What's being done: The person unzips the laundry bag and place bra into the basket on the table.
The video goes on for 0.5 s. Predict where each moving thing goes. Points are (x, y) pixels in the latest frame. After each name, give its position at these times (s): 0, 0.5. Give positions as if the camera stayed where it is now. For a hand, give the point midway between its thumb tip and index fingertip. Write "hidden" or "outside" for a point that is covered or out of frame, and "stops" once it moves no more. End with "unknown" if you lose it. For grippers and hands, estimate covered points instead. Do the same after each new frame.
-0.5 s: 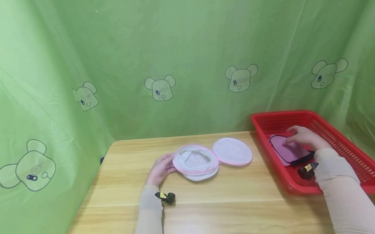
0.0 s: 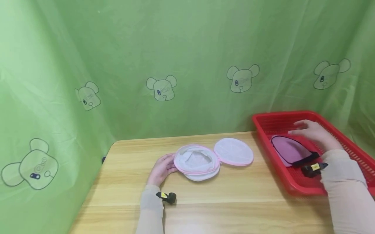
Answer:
right hand: (299, 127) (299, 120)

